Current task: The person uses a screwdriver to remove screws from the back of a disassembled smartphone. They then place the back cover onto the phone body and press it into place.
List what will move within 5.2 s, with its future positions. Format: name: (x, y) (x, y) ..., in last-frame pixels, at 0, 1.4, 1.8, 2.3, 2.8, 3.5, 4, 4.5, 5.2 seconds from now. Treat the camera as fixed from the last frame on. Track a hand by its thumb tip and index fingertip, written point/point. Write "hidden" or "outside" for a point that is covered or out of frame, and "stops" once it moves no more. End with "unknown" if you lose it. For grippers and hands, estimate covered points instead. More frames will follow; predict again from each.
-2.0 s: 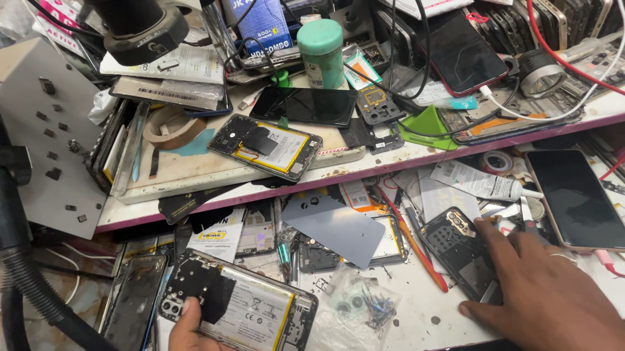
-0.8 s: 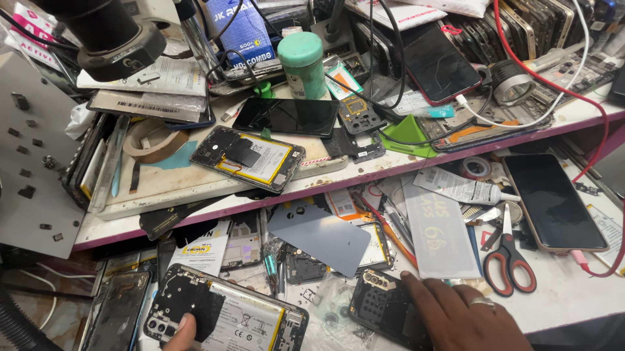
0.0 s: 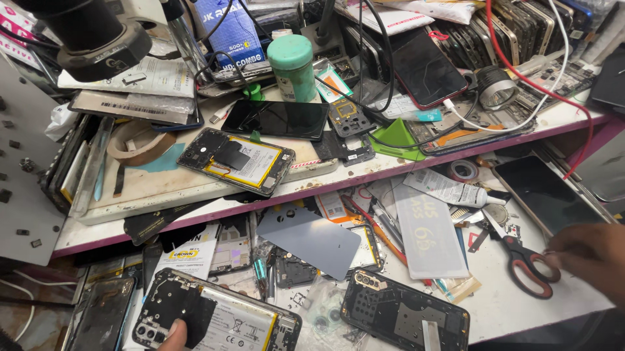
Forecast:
opened smartphone with exposed battery: (217, 317) outside outside outside outside (308, 343) (349, 321) (375, 313) (449, 276)
silver screwdriver with red cap: hidden (460, 307) (440, 319) (413, 336) outside (446, 300) (441, 295) (463, 289) (499, 259)
black-screen phone in rose-gold case: (549, 199) (442, 280) stops
red and black scissors: (519, 253) (418, 337) stops
left hand: (173, 312)/(180, 305) outside outside outside/(232, 340) outside/(244, 341) (281, 333)/(293, 318) (328, 312)/(327, 298) (377, 311)/(346, 283) (463, 276)/(455, 273)
right hand: (552, 260)/(553, 256) (444, 305)/(445, 290) outside outside outside (441, 279)/(428, 289) (435, 279)/(432, 290) (472, 272)/(459, 280) (507, 248)/(491, 248)

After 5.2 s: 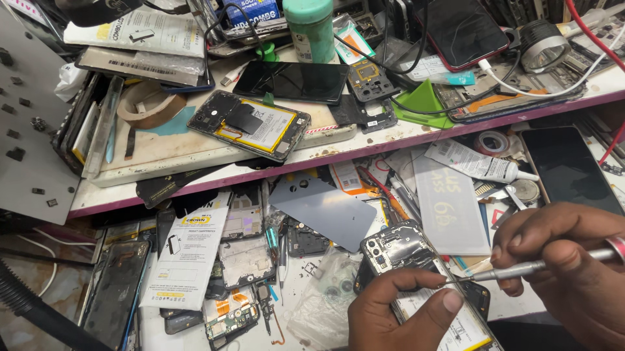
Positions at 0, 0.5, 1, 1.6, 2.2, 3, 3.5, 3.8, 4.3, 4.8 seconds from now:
opened smartphone with exposed battery: (428, 292) (433, 288) (441, 300) (454, 300) (441, 317) (467, 350) (470, 339) (494, 323) (445, 323) (442, 328)
silver screwdriver with red cap: (537, 266) (540, 265) (526, 258) (540, 262) (498, 284) (520, 311) (526, 300) (615, 271) (533, 278) (547, 275)
left hand: (454, 296)/(441, 285) (456, 294)/(446, 287) (474, 310)/(451, 281) (431, 295)/(384, 246) (419, 314)/(406, 257) (446, 330)/(429, 286) (443, 324)/(433, 277) (463, 299)/(437, 257) (442, 305)/(373, 254) (463, 323)/(453, 295)
right hand: (560, 243)/(520, 241) (559, 242)/(524, 242) (519, 270)/(551, 183) (521, 271)/(554, 204) (488, 299)/(494, 248) (521, 319)/(521, 290) (516, 316)/(517, 279) (571, 274)/(589, 229) (514, 289)/(520, 259) (529, 270)/(541, 235)

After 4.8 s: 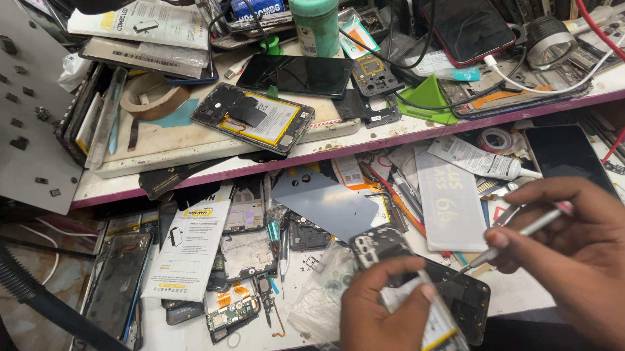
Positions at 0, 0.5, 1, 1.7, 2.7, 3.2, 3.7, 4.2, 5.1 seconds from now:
opened smartphone with exposed battery: (408, 294) (482, 251) (485, 246) (497, 231) (500, 241) (520, 249) (540, 246) (570, 226) (540, 205)
silver screwdriver with red cap: (513, 240) (567, 204) (571, 200) (585, 181) (547, 207) (560, 216) (592, 208) outside outside
left hand: (429, 288)/(421, 263) (518, 256)/(504, 244) (518, 249)/(506, 243) (540, 255)/(531, 245) (546, 270)/(536, 264) (577, 282)/(566, 271) (608, 276)/(593, 266) outside (583, 219)/(573, 201)
right hand: (495, 235)/(509, 201) (559, 195)/(567, 166) (561, 189)/(571, 161) (566, 187)/(597, 134) (541, 217)/(540, 193) (556, 224)/(561, 189) (578, 223)/(587, 174) outside outside

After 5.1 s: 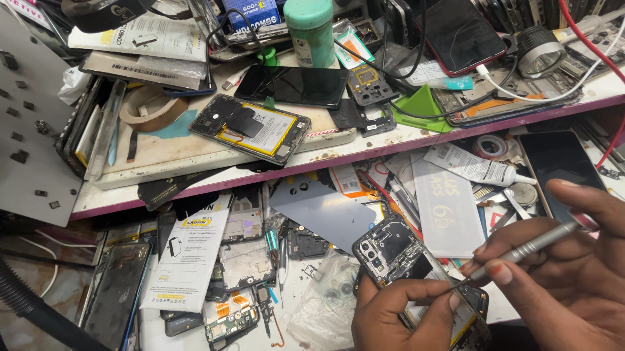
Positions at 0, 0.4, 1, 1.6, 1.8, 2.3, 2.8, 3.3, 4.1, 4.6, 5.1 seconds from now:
opened smartphone with exposed battery: (418, 286) (424, 284) (464, 290) (457, 304) (461, 302) (472, 313) (474, 333) (463, 328) (465, 242) (467, 253) (482, 232)
silver screwdriver with red cap: (520, 253) (526, 247) (562, 235) (502, 249) (506, 249) (507, 256) (514, 265) (591, 255) (564, 214) (549, 192) (560, 185)
left hand: (449, 302)/(442, 285) (455, 298)/(448, 287) (452, 275)/(410, 232) (438, 294)/(419, 245) (441, 295)/(421, 246) (454, 308)/(429, 256) (456, 326)/(437, 271) (439, 306)/(382, 254) (466, 230)/(391, 194) (496, 254)/(480, 231) (512, 236)/(501, 228)
right hand: (498, 262)/(557, 186) (495, 261)/(556, 179) (523, 246)/(554, 193) (481, 260)/(527, 201) (483, 257)/(516, 219) (503, 261)/(518, 241) (490, 267)/(518, 241) (566, 263)/(579, 221) (565, 216)/(556, 191) (556, 183)/(558, 153) (564, 178)/(563, 148)

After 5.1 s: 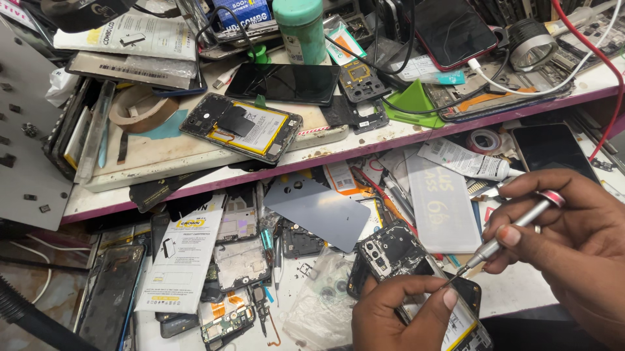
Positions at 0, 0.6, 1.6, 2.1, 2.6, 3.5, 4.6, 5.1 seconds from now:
opened smartphone with exposed battery: (420, 291) (419, 287) (434, 282) (440, 287) (480, 308) (481, 308) (426, 252) (437, 255)
silver screwdriver with red cap: (504, 238) (505, 244) (519, 223) (515, 234) (584, 237) (576, 229) (535, 213) (546, 213)
left hand: (449, 297)/(440, 286) (445, 296)/(438, 286) (457, 298)/(448, 287) (464, 303)/(456, 291) (506, 320)/(496, 308) (510, 323)/(498, 305) (453, 267)/(442, 260) (465, 269)/(453, 261)
right hand: (507, 230)/(507, 195) (504, 251)/(505, 207) (515, 235)/(536, 180) (509, 243)/(525, 198) (562, 250)/(571, 226) (555, 248)/(561, 188) (513, 211)/(545, 161) (521, 220)/(578, 140)

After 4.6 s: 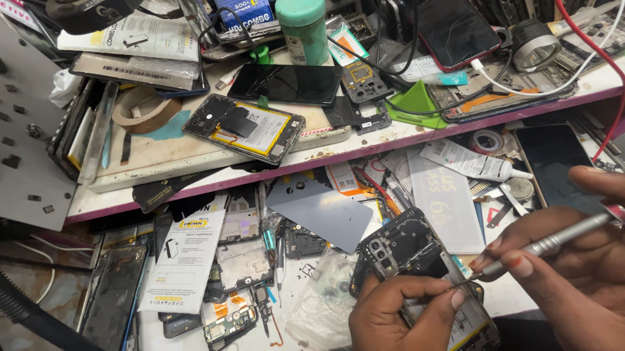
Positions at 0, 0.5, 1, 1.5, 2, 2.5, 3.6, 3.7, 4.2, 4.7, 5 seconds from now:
opened smartphone with exposed battery: (428, 282) (439, 284) (448, 297) (455, 291) (461, 299) (468, 302) (518, 301) (542, 291) (589, 261) (560, 266) (482, 258)
silver screwdriver with red cap: (537, 248) (549, 250) (550, 253) (555, 236) (551, 240) (547, 229) (614, 212) outside outside outside outside
left hand: (455, 298)/(444, 291) (467, 300)/(455, 291) (450, 288)/(412, 239) (436, 278)/(424, 244) (441, 284)/(428, 250) (447, 287)/(433, 246) (500, 286)/(484, 240) (525, 275)/(507, 233) (569, 245)/(552, 210) (542, 249)/(523, 216) (455, 237)/(417, 213)
right hand: (515, 244)/(547, 196) (523, 255)/(580, 179) (521, 248)/(518, 237) (517, 234)/(528, 212) (520, 251)/(580, 180) (535, 237)/(566, 203) (596, 222)/(624, 186) outside outside outside (613, 205)/(619, 159)

